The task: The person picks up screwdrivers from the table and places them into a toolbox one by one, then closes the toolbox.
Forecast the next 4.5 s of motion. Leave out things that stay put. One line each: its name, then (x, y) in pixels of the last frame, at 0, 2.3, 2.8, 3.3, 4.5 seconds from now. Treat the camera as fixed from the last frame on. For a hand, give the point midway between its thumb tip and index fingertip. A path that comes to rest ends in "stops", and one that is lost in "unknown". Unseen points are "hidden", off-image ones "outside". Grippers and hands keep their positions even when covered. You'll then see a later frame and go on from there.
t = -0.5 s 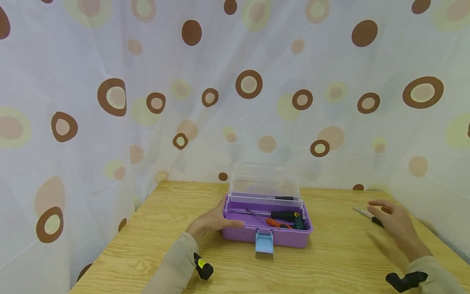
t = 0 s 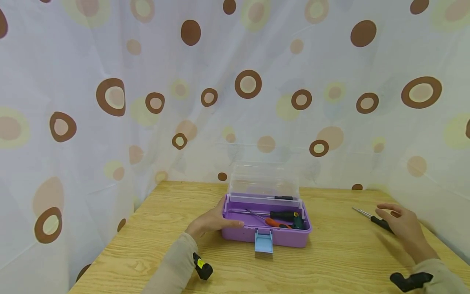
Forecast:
black-handled screwdriver: (374, 219) (376, 219) (377, 214) (376, 208) (361, 199)
right hand: (375, 204) (390, 224) (394, 218) (395, 213) (380, 200)

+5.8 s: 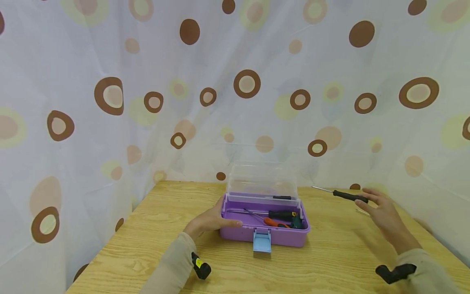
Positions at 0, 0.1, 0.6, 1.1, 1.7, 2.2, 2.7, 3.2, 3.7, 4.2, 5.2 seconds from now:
black-handled screwdriver: (340, 194) (338, 193) (330, 192) (320, 192) (311, 191) (303, 191) (294, 192) (286, 193) (277, 194) stops
right hand: (357, 194) (355, 193) (346, 191) (337, 190) (327, 190) (319, 190) (310, 191) (302, 190) (292, 191) (292, 190) (301, 192)

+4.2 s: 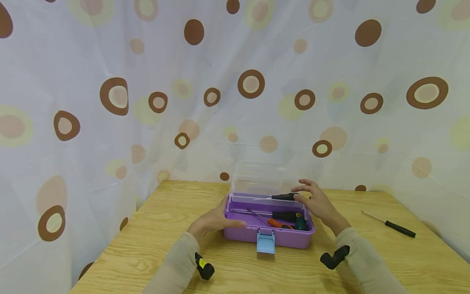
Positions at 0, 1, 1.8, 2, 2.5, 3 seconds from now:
right hand: (296, 191) (306, 193) (320, 194) (326, 194) (340, 196) (356, 200)

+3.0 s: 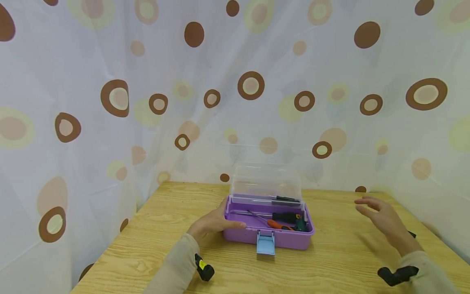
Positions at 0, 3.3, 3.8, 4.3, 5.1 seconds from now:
black-handled screwdriver: (412, 234) (393, 222) (391, 218) (388, 208) (379, 201)
right hand: (356, 201) (408, 228) (408, 222) (409, 211) (398, 203)

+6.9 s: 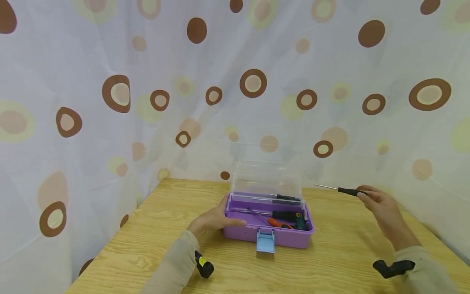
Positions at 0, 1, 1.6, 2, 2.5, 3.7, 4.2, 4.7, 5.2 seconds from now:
black-handled screwdriver: (343, 190) (318, 189) (301, 188) (291, 189) (286, 189) (282, 195) (281, 196) stops
right hand: (358, 192) (334, 187) (315, 185) (305, 184) (301, 185) (300, 188) (297, 191) stops

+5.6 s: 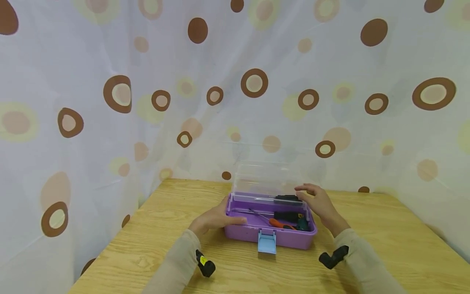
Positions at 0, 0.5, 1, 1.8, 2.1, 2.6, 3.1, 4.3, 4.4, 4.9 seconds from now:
left hand: (245, 201) (241, 182) (244, 175) (242, 174) (241, 175) (240, 173) stops
right hand: (299, 189) (306, 180) (308, 174) (307, 176) unknown

